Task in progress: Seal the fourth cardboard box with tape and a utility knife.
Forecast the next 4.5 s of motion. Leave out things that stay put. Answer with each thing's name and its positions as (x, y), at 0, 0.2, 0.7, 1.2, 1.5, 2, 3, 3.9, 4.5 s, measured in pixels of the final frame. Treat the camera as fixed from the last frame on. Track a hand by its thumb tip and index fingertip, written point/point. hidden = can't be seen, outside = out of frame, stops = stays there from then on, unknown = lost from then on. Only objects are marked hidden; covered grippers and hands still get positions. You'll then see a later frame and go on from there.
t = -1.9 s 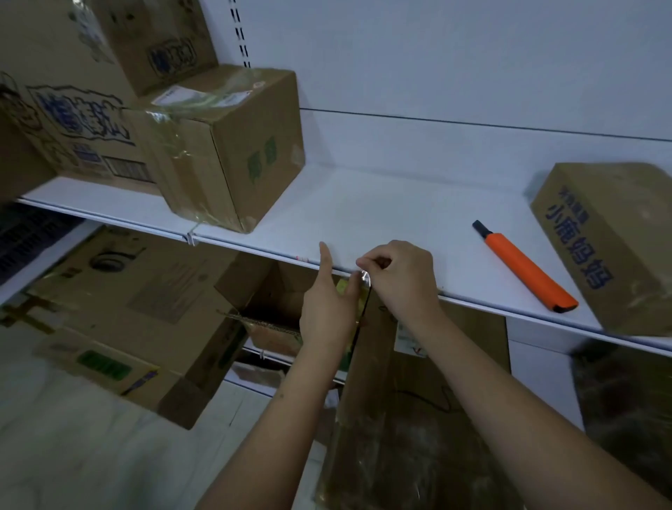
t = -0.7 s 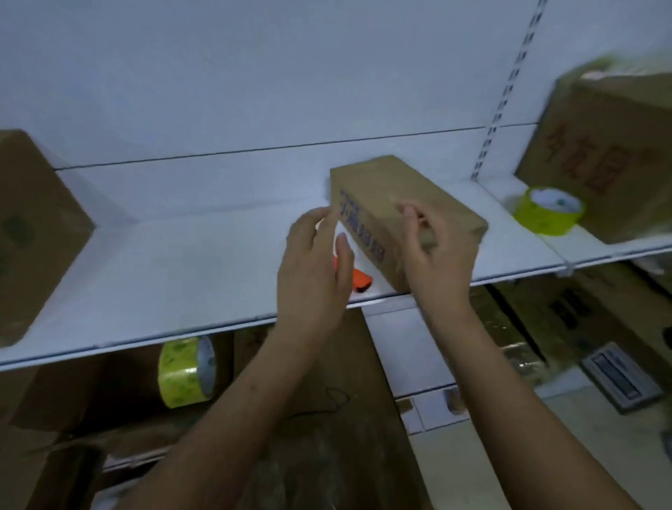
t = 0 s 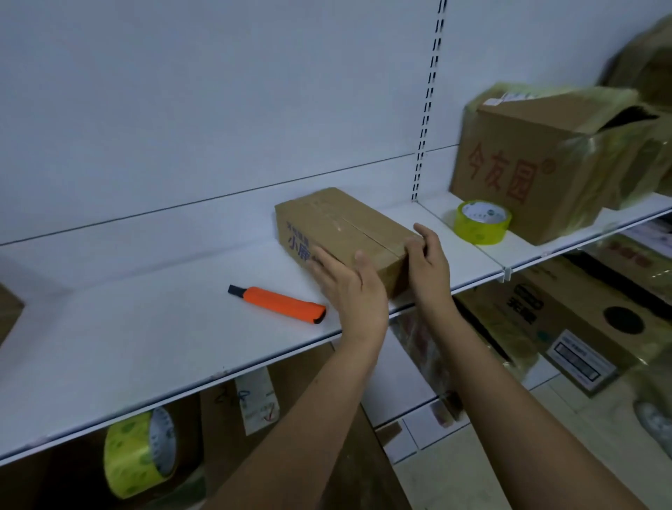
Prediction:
small cardboard box with blue lettering: (346, 237) (349, 195) (265, 217) (132, 262) (125, 310) stops
yellow tape roll: (140, 452) (140, 452) (140, 452) (140, 452) (140, 452) (140, 452) outside outside outside
left hand: (359, 249)/(317, 246) (372, 220)/(308, 199) (151, 207)/(184, 210) (89, 275)/(64, 284) (38, 288)/(69, 304) (134, 397)/(112, 419) (54, 452)/(57, 466) outside (14, 383)/(37, 332)
right hand: (413, 240)/(412, 226) (410, 250)/(405, 235) (344, 169)/(335, 171) (158, 318)/(172, 284) (146, 357)/(133, 303) (169, 393)/(158, 376) (70, 392)/(80, 400) (191, 298)/(180, 311) (182, 321)/(182, 331)

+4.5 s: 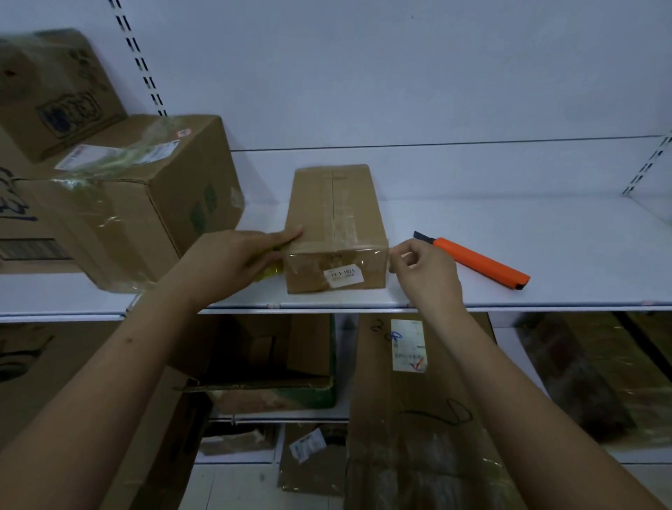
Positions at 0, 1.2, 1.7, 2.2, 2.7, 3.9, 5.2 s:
small cardboard box with blue lettering: (336, 227) (364, 232) (416, 213) (426, 218) (447, 232) stops
yellow tape roll: (269, 268) hidden (420, 293) (419, 269) (416, 285) (307, 283) (288, 350)
orange utility knife: (475, 262) (475, 262) (495, 202) (490, 209) (471, 320) (371, 262) (391, 265)
left hand: (281, 254)/(300, 221) (339, 263)/(362, 227) (456, 289)/(440, 207) (446, 279)/(441, 259) (442, 277)/(438, 277) (321, 258)/(314, 250) (288, 315)/(257, 285)
right hand: (392, 247)/(388, 257) (450, 249)/(458, 220) (482, 217)/(507, 195) (490, 227)/(507, 207) (451, 326)/(470, 292) (371, 259)/(375, 235) (293, 285)/(304, 242)

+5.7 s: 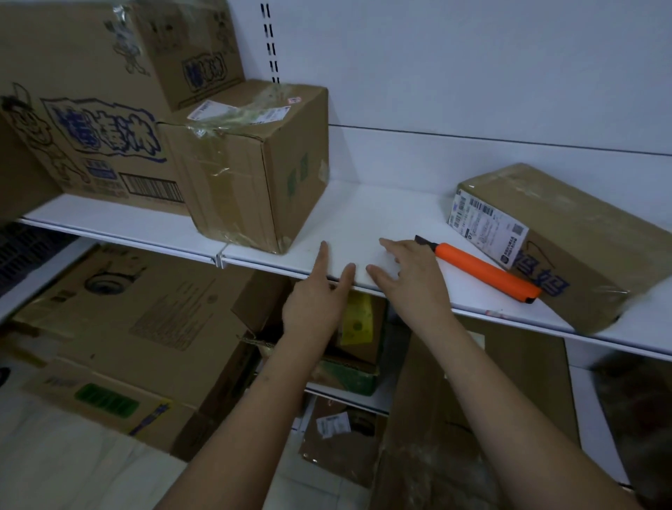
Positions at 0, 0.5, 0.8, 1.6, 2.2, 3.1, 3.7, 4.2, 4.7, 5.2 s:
small cardboard box with blue lettering: (562, 244) (562, 244) (547, 226) (554, 225) (581, 109) (352, 189) (324, 182) stops
yellow tape roll: (356, 319) (356, 319) (356, 319) (356, 319) (356, 319) (356, 319) (356, 319) (353, 313) (350, 308) (342, 335)
left hand: (351, 265)/(324, 243) (560, 252)/(561, 230) (645, 280)/(645, 265) outside/(633, 222) (594, 183)/(534, 101) (282, 159)/(263, 134) (268, 158)/(268, 123) (426, 273)/(444, 253) (368, 299)/(330, 289) (363, 289)/(357, 302)
right hand: (371, 264)/(381, 237) outside (668, 243)/(670, 218) outside/(659, 247) (671, 192)/outside (323, 221)/(356, 150) (296, 212)/(343, 130) (514, 243)/(529, 206) (445, 326)/(448, 290) (437, 334)/(438, 290)

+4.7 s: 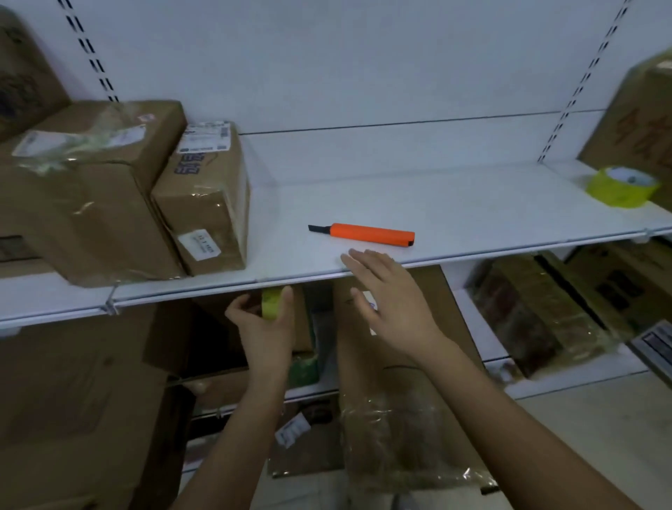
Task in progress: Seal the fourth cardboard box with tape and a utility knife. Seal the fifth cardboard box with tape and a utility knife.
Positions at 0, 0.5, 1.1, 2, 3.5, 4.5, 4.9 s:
yellow tape roll: (273, 304) (274, 328) (267, 312) (316, 380) (283, 480) (300, 407) (309, 385)
large brown cardboard box with pen scribble: (410, 379) (410, 379) (410, 379) (410, 379) (459, 489) (476, 428) (475, 405)
left hand: (287, 289)/(248, 294) (279, 281)/(277, 293) (267, 287)/(250, 286) (327, 335)/(335, 349) (306, 483)/(287, 452) (350, 400)/(322, 372) (356, 372)/(331, 357)
right hand: (356, 287)/(349, 258) (353, 297)/(342, 261) (342, 293)/(339, 254) (390, 339)/(385, 318) (492, 436)/(479, 419) (499, 321)/(495, 304) (568, 392)/(593, 338)

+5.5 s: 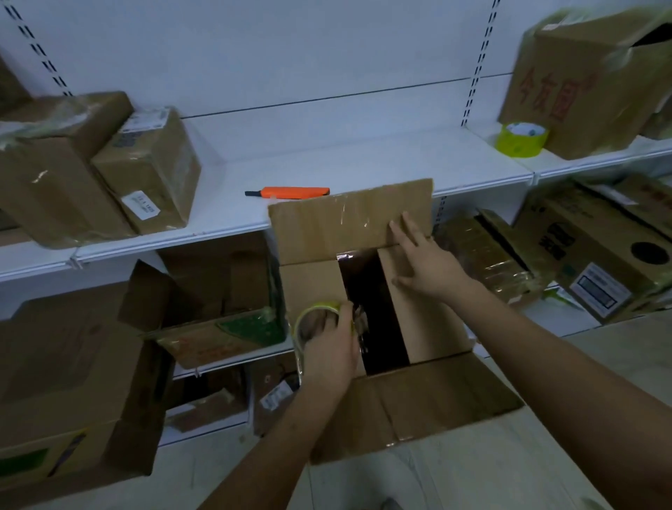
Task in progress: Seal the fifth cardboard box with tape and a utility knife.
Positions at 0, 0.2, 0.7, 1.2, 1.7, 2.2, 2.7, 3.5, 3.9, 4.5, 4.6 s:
yellow tape roll: (321, 329) (309, 320) (237, 281) (262, 275) (260, 271) (355, 287) (391, 269) (393, 257) (404, 247) (399, 229) (398, 232)
large brown cardboard box with pen scribble: (378, 315) (380, 311) (369, 300) (370, 302) (357, 295) (352, 296) (368, 265) (382, 235) stops
left hand: (352, 328)/(344, 297) (342, 324)/(333, 292) (287, 285)/(268, 249) (291, 283)/(284, 255) (288, 273)/(279, 255) (376, 257)/(386, 267) (437, 227)/(420, 260) (423, 238)/(417, 253) (428, 230)/(425, 207) (392, 211)/(380, 241) (392, 212)/(376, 243)
right hand: (392, 280)/(393, 220) (394, 234)/(412, 164) (379, 287)/(387, 252) (393, 300)/(378, 257) (388, 278)/(391, 254) (389, 284)/(391, 261) (430, 261)/(415, 247) (446, 236)/(436, 238) (445, 239)/(435, 243) (447, 234)/(436, 231) (450, 232)/(438, 230)

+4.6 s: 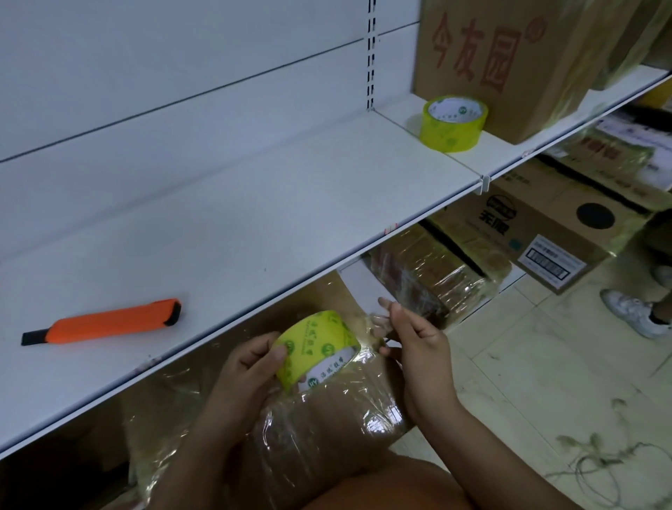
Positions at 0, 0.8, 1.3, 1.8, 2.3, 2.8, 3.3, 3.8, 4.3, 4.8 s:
yellow tape roll: (316, 350) (327, 385) (327, 380) (101, 503) outside (86, 507) outside (289, 478) (310, 434) (318, 445)
large brown cardboard box with pen scribble: (273, 400) (278, 417) (278, 415) (277, 410) (270, 417) (246, 409) (248, 399) (300, 389) (292, 372) (292, 372)
left hand: (293, 346)/(289, 359) (306, 386)/(298, 404) (315, 380)/(302, 400) (121, 495)/(125, 469) (140, 471)/(117, 493) (128, 439)/(115, 466) (145, 445)/(144, 489) (248, 439)/(281, 439) (287, 402)/(267, 411) (303, 408)/(280, 420)
right hand: (394, 305)/(377, 306) (383, 336)/(373, 345) (370, 314)/(366, 303) (350, 295)/(352, 296) (343, 304)/(350, 309) (303, 290)/(339, 268) (193, 313)/(201, 289) (254, 431)/(244, 353) (264, 404)/(252, 351) (129, 323)/(126, 296)

